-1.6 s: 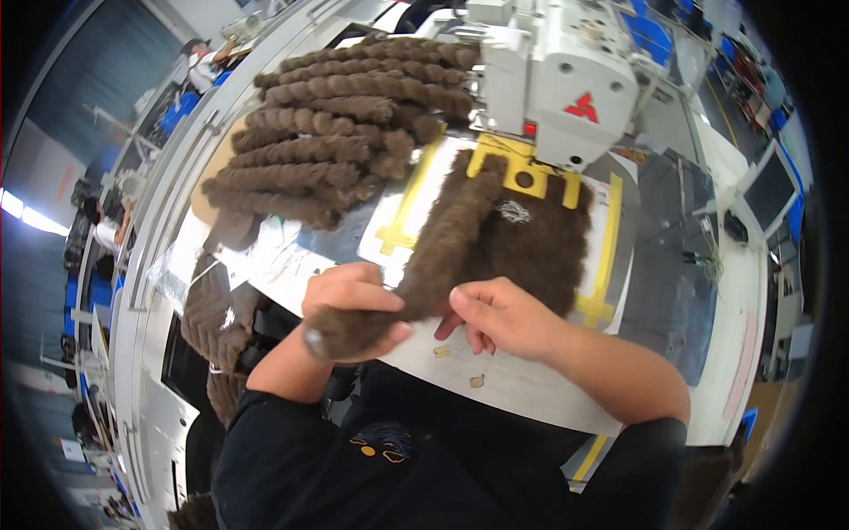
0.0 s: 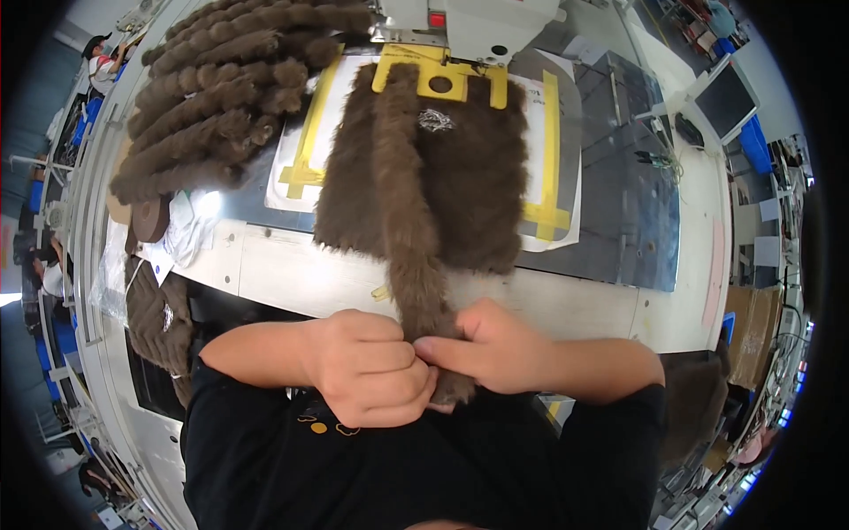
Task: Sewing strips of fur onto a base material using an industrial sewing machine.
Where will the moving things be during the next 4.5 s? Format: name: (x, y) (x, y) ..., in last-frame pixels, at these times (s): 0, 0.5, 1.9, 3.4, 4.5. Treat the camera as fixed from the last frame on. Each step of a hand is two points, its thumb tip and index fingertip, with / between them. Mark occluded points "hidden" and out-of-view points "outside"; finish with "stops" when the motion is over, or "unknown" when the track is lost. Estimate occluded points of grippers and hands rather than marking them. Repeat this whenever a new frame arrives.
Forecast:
brown fur strip: (409, 232) (404, 202) (428, 176) (463, 192) (454, 194)
left hand: (433, 375)/(421, 370) (446, 327)/(449, 293) (482, 205)/(524, 182) (464, 131)/(479, 112) (456, 125)/(477, 105)
right hand: (413, 343)/(430, 367) (485, 336)/(511, 339) (530, 134)/(533, 146) (492, 98)/(501, 82) (505, 91)/(500, 79)

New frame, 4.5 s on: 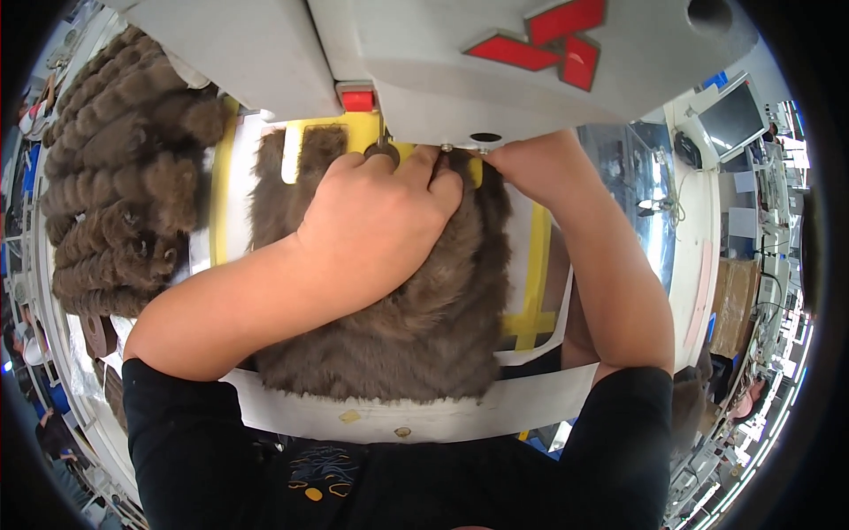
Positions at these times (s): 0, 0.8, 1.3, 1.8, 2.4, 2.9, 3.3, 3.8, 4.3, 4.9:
brown fur strip: (411, 305) (403, 310) (406, 317) (410, 317) (410, 319) (416, 318) (420, 321) (462, 303) (451, 307) (447, 286)
left hand: (404, 204)/(432, 168) (415, 206)/(426, 176) (403, 215)/(432, 162) (411, 221)/(427, 185) (407, 219)/(418, 188) (422, 217)/(427, 196) (413, 227)/(436, 193) (412, 258)/(446, 213) (409, 240)/(444, 191) (392, 225)/(421, 178)
right hand: (472, 138)/(464, 115) (497, 193)/(473, 167) (488, 212)/(461, 186) (486, 200)/(462, 179) (489, 196)/(462, 176) (500, 195)/(471, 173) (503, 192)/(472, 170) (516, 187)/(474, 165) (511, 166)/(488, 159) (508, 144)/(496, 124)

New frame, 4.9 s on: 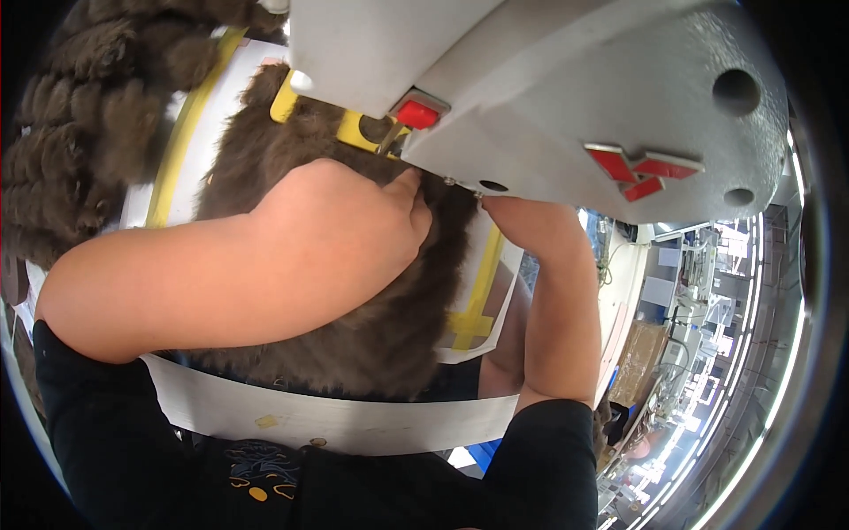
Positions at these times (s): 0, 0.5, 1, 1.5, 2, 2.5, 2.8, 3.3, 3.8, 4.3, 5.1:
brown fur strip: (391, 305) (353, 305) (351, 303) (346, 308) (344, 336) (345, 335) (346, 333) (365, 337) (429, 358) (422, 417) (584, 459)
brown fur panel with silver logo: (338, 252) (338, 252) (338, 252) (338, 252) (338, 252) (338, 252) (338, 252) (338, 252) (421, 304) (434, 375) (625, 464)
left hand: (354, 233)/(394, 193) (351, 220)/(382, 184) (352, 215)/(382, 187) (352, 224)/(381, 197) (339, 257)/(373, 224) (337, 255)/(374, 226) (334, 251)/(372, 221) (379, 286)/(414, 243) (388, 342)/(420, 333) (359, 426)/(414, 408) (361, 351)/(403, 313)
right hand: (480, 183)/(475, 162) (480, 203)/(464, 180) (450, 227)/(426, 194) (444, 239)/(423, 208) (443, 254)/(419, 235) (441, 255)/(422, 238) (443, 255)/(420, 235) (472, 263)/(452, 243) (526, 297)/(530, 265) (509, 359)/(510, 335) (634, 482)/(645, 475)

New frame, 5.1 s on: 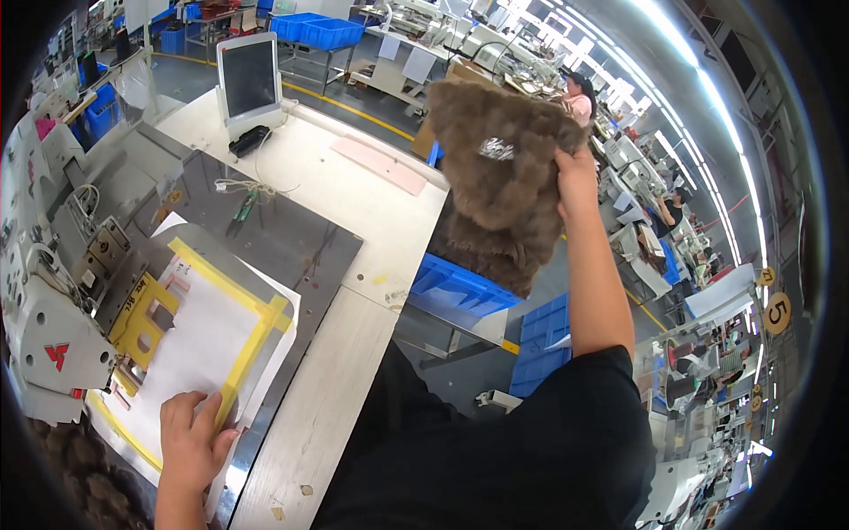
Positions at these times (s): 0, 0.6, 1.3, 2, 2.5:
brown fur strip: (494, 212) (444, 245) (473, 235) hidden hidden
brown fur panel with silver logo: (501, 166) (444, 193) (482, 212) (454, 237) (454, 237)
left hand: (239, 435)/(215, 399) (231, 432)/(210, 397) (221, 422)/(202, 390) (228, 419)/(206, 401) unknown
right hand: (551, 145)/(546, 128) (519, 144)/(510, 120) (514, 186)/(524, 195) (390, 194)/(385, 181) (290, 257)/(289, 253)

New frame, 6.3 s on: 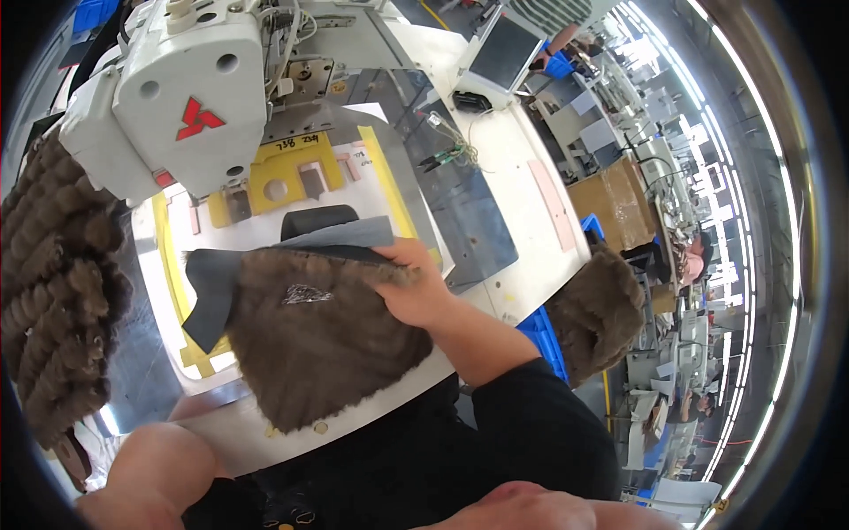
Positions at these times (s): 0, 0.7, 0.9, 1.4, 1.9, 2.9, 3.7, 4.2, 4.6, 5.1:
brown fur panel with silver logo and black straps: (325, 331) (340, 350) (345, 353) (342, 353) (332, 346) (320, 302) (309, 287) (307, 266) (303, 264) (291, 274)
right hand: (367, 277)/(365, 249) (401, 289)/(386, 267) (428, 328)/(409, 279) (370, 283)/(360, 255) (373, 191)/(390, 201) (378, 215)/(375, 188) (363, 220)/(362, 198) (358, 202)/(356, 168) (356, 209)/(352, 181) (370, 199)/(357, 173)

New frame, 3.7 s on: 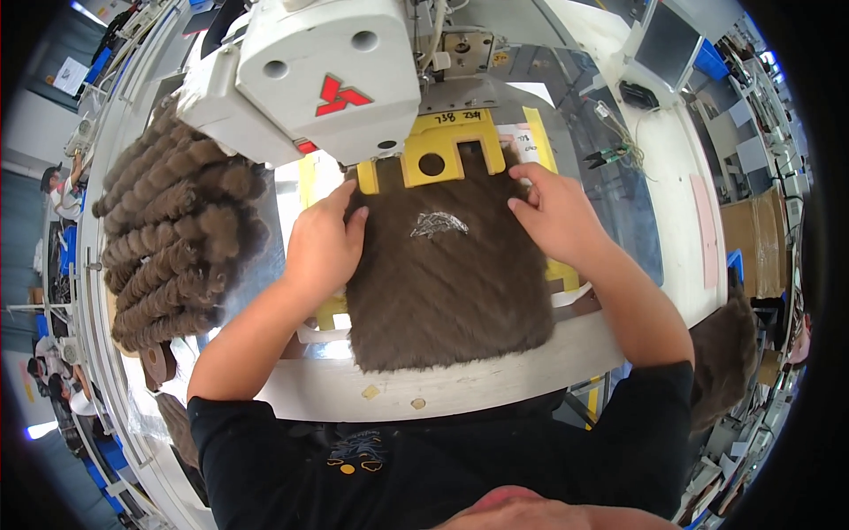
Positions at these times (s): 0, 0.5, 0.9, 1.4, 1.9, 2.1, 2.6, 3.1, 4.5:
brown fur panel with silver logo and black straps: (447, 265) (449, 244) (445, 240) (432, 247) (438, 253) (433, 252) (434, 250) (428, 266) (428, 266)
brown fur strip: hidden hidden hidden hidden hidden hidden hidden (155, 266) (326, 244)
left hand: (360, 212)/(350, 183) (355, 209)/(338, 189) (351, 218)/(348, 188) (357, 211)/(358, 192) (362, 212)/(364, 191) (360, 205)/(364, 184) (362, 201)/(363, 188) (187, 258)/(184, 250) (186, 230)/(259, 134)
right hand: (516, 204)/(517, 180) (512, 185)/(514, 148) (510, 191)/(510, 160) (526, 183)/(515, 153) (534, 179)/(525, 150) (532, 179)/(523, 148) (532, 177)/(522, 145) (519, 168)/(511, 135) (477, 315)/(438, 258)

